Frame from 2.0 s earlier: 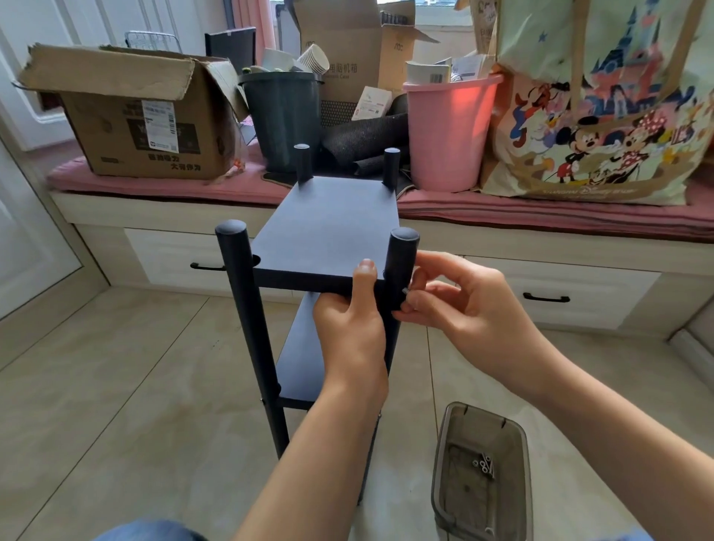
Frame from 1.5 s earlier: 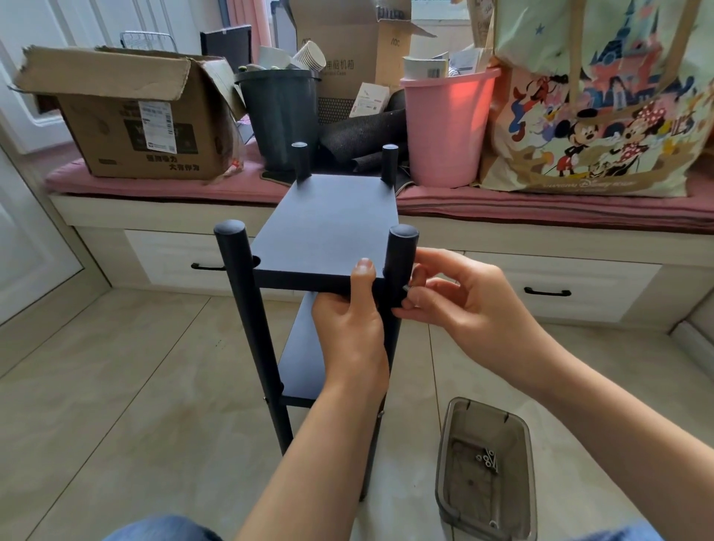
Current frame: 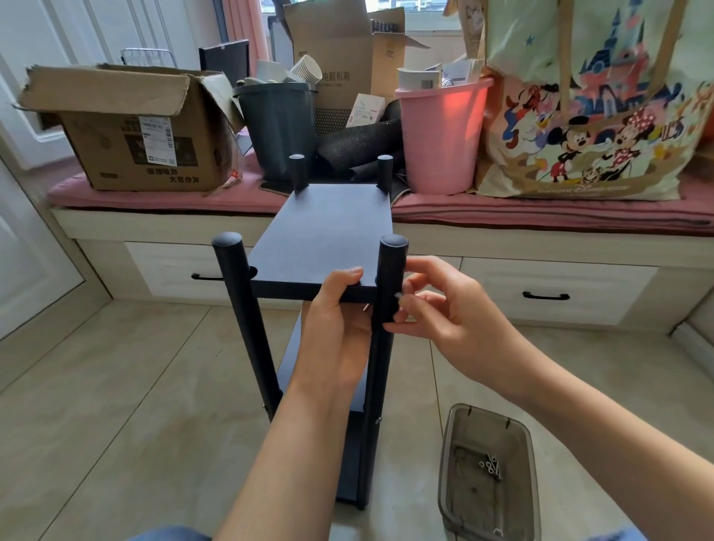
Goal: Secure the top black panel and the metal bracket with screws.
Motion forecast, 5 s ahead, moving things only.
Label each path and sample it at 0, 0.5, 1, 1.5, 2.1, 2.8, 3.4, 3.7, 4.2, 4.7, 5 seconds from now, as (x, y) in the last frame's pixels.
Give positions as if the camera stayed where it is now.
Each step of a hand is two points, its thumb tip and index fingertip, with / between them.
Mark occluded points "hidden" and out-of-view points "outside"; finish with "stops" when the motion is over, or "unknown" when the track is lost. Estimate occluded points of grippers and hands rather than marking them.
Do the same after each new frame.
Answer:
left hand: (365, 269)/(377, 264) (361, 266)/(365, 271) (366, 281)/(379, 277) (370, 282)/(379, 276) (380, 276)/(386, 273) (377, 275)/(388, 277) (379, 275)/(381, 269) (374, 272)/(375, 269) (376, 273)/(384, 272) (378, 268)/(382, 274) (379, 267)/(381, 275)
right hand: (401, 301)/(383, 271) (404, 301)/(388, 270) (395, 297)/(395, 268) (398, 300)/(398, 294) (403, 295)/(403, 294) (404, 296)/(405, 296) (405, 294)/(407, 295) (404, 297)/(409, 292) (403, 296)/(411, 282) (399, 280)/(394, 251) (395, 278)/(390, 252)

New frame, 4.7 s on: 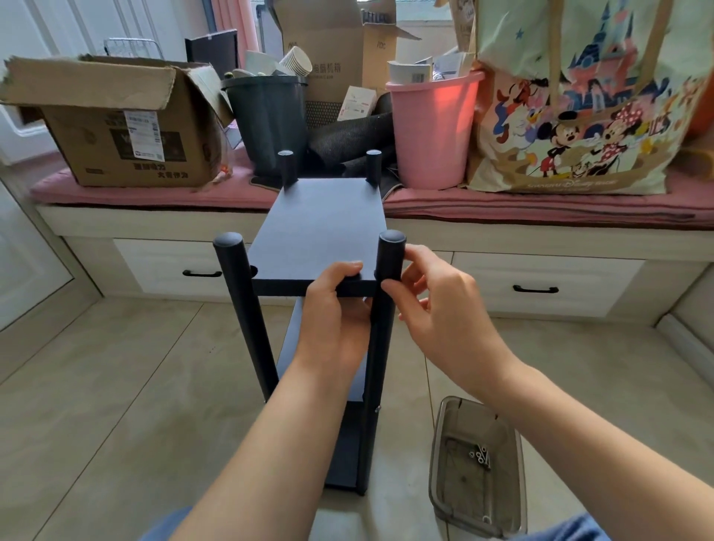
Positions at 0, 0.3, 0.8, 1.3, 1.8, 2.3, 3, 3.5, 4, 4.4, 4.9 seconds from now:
silver screw: hidden hidden hidden hidden (397, 284) (396, 284) (396, 284) (392, 286) (397, 284) (392, 285) (372, 295)
left hand: (365, 268)/(370, 273) (366, 267)/(368, 275) (371, 262)/(382, 259) (366, 262)/(369, 263) (369, 261)/(371, 256) (367, 272)/(377, 274) (370, 272)/(378, 267) (370, 272)/(380, 271) (369, 273)/(374, 271) (396, 290)/(362, 269) (354, 290)/(277, 266)
right hand: (386, 280)/(381, 251) (382, 277)/(377, 251) (387, 273)/(382, 251) (384, 275)/(381, 254) (389, 293)/(395, 257) (396, 290)/(399, 287) (396, 282)/(405, 286) (391, 282)/(402, 282) (401, 285)/(402, 287) (396, 288)/(390, 291) (390, 235)/(362, 261)

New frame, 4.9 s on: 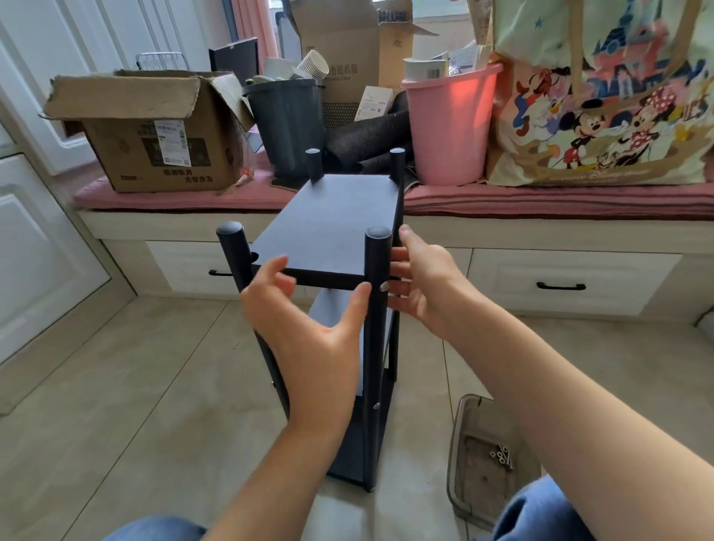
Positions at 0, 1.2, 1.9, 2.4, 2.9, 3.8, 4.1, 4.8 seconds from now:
black three-tier shelf rack: (338, 323) (353, 321) (391, 319) (399, 314) (396, 318) (359, 334) (349, 324) (223, 317)
left hand: (365, 281)/(291, 258) (365, 276)/(351, 253) (376, 260)/(352, 254) (383, 262)/(357, 251) (385, 262)/(359, 256) (402, 277)/(385, 215) (398, 275)/(376, 229) (157, 260)/(127, 223)
right hand: (402, 229)/(375, 255) (420, 297)/(411, 312) (482, 434)/(486, 440) (489, 438)/(483, 449) (489, 434)/(488, 442) (406, 310)/(392, 315) (381, 305)/(368, 315) (217, 284)/(216, 293)

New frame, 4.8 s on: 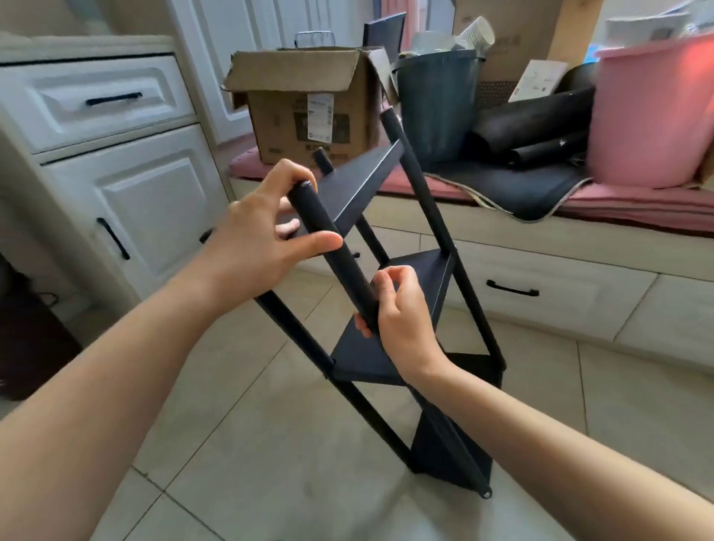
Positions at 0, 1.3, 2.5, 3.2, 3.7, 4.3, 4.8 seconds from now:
black three-tier shelf rack: (390, 312) (324, 402) stops
left hand: (347, 238)/(323, 192) (219, 466)/(201, 457) (225, 493)/(243, 433) stops
right hand: (378, 272)/(374, 281) (278, 430)/(279, 428) (240, 467)/(238, 466) (230, 475)/(232, 472) (228, 475)/(226, 482) (224, 473)/(226, 483) (225, 482)/(225, 483)

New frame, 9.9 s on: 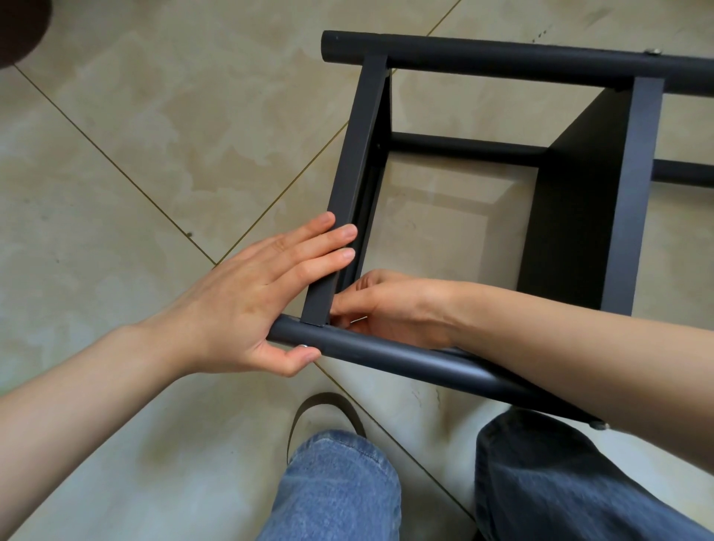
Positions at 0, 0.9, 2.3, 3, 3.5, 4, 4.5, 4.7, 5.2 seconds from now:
black three-tier shelf rack: (586, 226) (591, 237) (619, 247) hidden hidden hidden hidden hidden hidden
silver screw: (302, 346) (305, 343) (301, 328) hidden hidden hidden hidden hidden hidden
left hand: (324, 342)/(349, 244) (324, 339)/(349, 240) (344, 303)/(318, 280) unknown
right hand: (317, 310)/(310, 315) (343, 283)/(342, 296) (439, 370)/(417, 334) unknown

